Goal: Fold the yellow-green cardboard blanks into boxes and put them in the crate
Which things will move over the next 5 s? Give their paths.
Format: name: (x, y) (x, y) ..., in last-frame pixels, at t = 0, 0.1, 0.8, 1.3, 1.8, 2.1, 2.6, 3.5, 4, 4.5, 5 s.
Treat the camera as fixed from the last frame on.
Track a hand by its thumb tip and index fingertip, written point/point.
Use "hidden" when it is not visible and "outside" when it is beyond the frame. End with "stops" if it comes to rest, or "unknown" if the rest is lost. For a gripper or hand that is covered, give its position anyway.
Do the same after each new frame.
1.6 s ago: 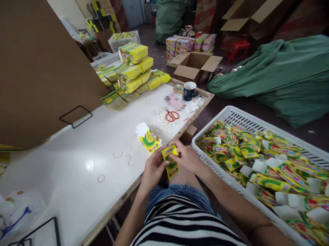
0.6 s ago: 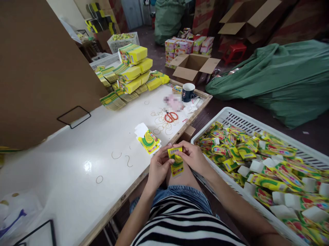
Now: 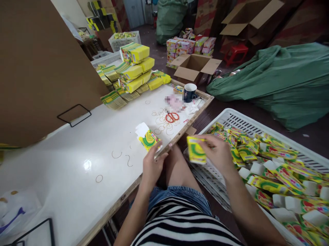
yellow-green cardboard box: (149, 139) (151, 141) (163, 153) (163, 155) (170, 168) (171, 167) (171, 161) hidden hidden hidden hidden
yellow-green cardboard box: hidden hidden (144, 141) (144, 141) (144, 141) (144, 141) (144, 141) (151, 141) (150, 144) (157, 142) (159, 154)
left hand: (167, 154)/(162, 142) (161, 155)/(155, 142) (155, 158)/(155, 148) (162, 154)/(162, 150) (168, 167)/(164, 153) (169, 165)/(164, 147) (170, 160)/(167, 147) (163, 157)/(159, 143) (153, 150)/(143, 139) (155, 150)/(139, 139) (153, 154)/(163, 147)
right hand: (197, 142)/(194, 139) (202, 138)/(201, 133) (169, 150)/(172, 145) (167, 156)/(168, 156) (173, 156)/(169, 154) (176, 150)/(170, 146) (174, 155)/(171, 146) (185, 141)/(185, 135) (159, 144)/(158, 140) (167, 145)/(169, 149) (168, 156)/(170, 160)

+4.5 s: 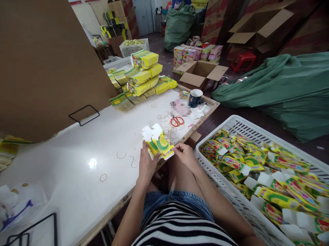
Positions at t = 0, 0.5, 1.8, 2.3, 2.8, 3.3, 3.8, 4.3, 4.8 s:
yellow-green cardboard box: (163, 143) (166, 154) (173, 161) (174, 157) (172, 156) (175, 155) (182, 168) (181, 159) (182, 158)
left hand: (159, 152)/(144, 140) (158, 155)/(168, 149) (167, 153)/(168, 151) (170, 153)/(169, 147) (169, 152)/(168, 151) (171, 154)/(163, 146) (175, 166)/(170, 154) (175, 160)/(171, 148) (177, 160)/(173, 146)
right hand: (171, 148)/(173, 152) (173, 158)/(174, 163) (172, 155)/(170, 158) (174, 153)/(174, 156) (173, 154)/(173, 156) (176, 151)/(175, 147) (180, 155)/(177, 156) (182, 151)/(177, 150) (178, 156)/(175, 146)

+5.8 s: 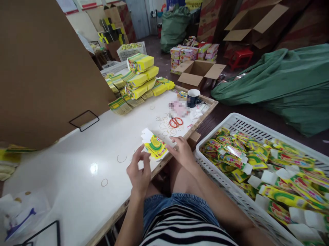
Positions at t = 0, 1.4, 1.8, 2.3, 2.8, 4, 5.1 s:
yellow-green cardboard box: (155, 146) (174, 158) (180, 166) (182, 171) (179, 164) (187, 162) hidden
yellow-green cardboard box: hidden (156, 143) (156, 143) (156, 143) (156, 143) (156, 143) (161, 152)
left hand: (148, 160)/(143, 150) (173, 158)/(160, 143) (174, 167)/(173, 153) (177, 167)/(174, 159) (178, 165)/(174, 152) (187, 164)/(182, 151) (152, 151)/(154, 145)
right hand: (167, 146)/(167, 139) (176, 157)/(175, 146) (182, 162)/(176, 147) (182, 157)/(180, 161) (186, 154)/(178, 152) (189, 154)/(185, 150) (168, 149)/(168, 149)

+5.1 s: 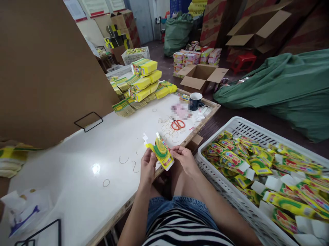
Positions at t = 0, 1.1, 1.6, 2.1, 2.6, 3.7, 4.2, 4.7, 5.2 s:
yellow-green cardboard box: (163, 153) (173, 156) (180, 165) (181, 160) (179, 158) hidden hidden hidden hidden
yellow-green cardboard box: hidden (155, 143) (155, 143) (155, 143) (155, 143) (158, 148) (171, 148) (174, 158) (176, 154)
left hand: (154, 153)/(156, 147) (170, 158)/(159, 143) (175, 165)/(167, 148) (177, 162)/(174, 149) (178, 163)/(174, 150) (162, 161)/(161, 153) (168, 163)/(166, 154) (167, 158)/(174, 152) (171, 153)/(166, 148)
right hand: (169, 151)/(170, 151) (176, 153)/(174, 143) (179, 151)/(177, 150) (179, 157)/(176, 147) (180, 157)/(177, 148) (169, 149)/(167, 148) (176, 150)/(176, 147) (177, 158)/(177, 157) (179, 155)/(180, 160)

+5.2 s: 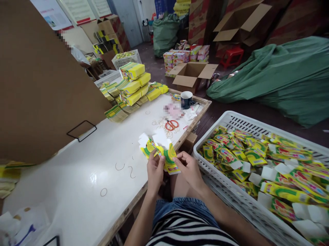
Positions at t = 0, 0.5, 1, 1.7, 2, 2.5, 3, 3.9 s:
yellow-green cardboard box: (169, 157) (173, 169) (175, 169) (177, 165) (174, 167) (212, 144) (216, 139) (216, 139)
yellow-green cardboard box: (148, 147) (148, 147) (148, 147) (148, 147) (148, 147) (149, 148) (160, 153) (170, 161)
left hand: (164, 156)/(160, 151) (170, 167)/(165, 155) (173, 167)/(170, 155) (177, 165)/(173, 152) (173, 163)/(169, 152) (166, 162)/(158, 148) (164, 175)/(170, 168) (168, 160)/(165, 157)
right hand: (173, 158)/(175, 162) (176, 160)/(171, 153) (180, 156)/(173, 154) (178, 160)/(176, 152) (179, 156)/(174, 152) (208, 145)/(208, 138) (171, 155)/(168, 158) (174, 163)/(176, 167)

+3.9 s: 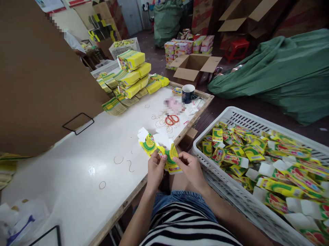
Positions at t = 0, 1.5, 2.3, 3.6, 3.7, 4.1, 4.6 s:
yellow-green cardboard box: (170, 156) (173, 162) (176, 166) hidden hidden hidden hidden
yellow-green cardboard box: (149, 143) (149, 143) (149, 143) (172, 162) (172, 161) (175, 156) (180, 173)
left hand: (168, 155)/(165, 152) (174, 162)/(171, 150) (174, 162)/(171, 150) (164, 161)/(173, 158) (166, 162)/(173, 160) (171, 157)/(160, 146) (177, 171)/(172, 156)
right hand: (173, 158)/(175, 162) (175, 157)/(172, 149) (177, 156)/(174, 151) (178, 160)/(179, 159) (178, 160)/(177, 158) (179, 157)/(180, 158) (181, 158)/(180, 161)

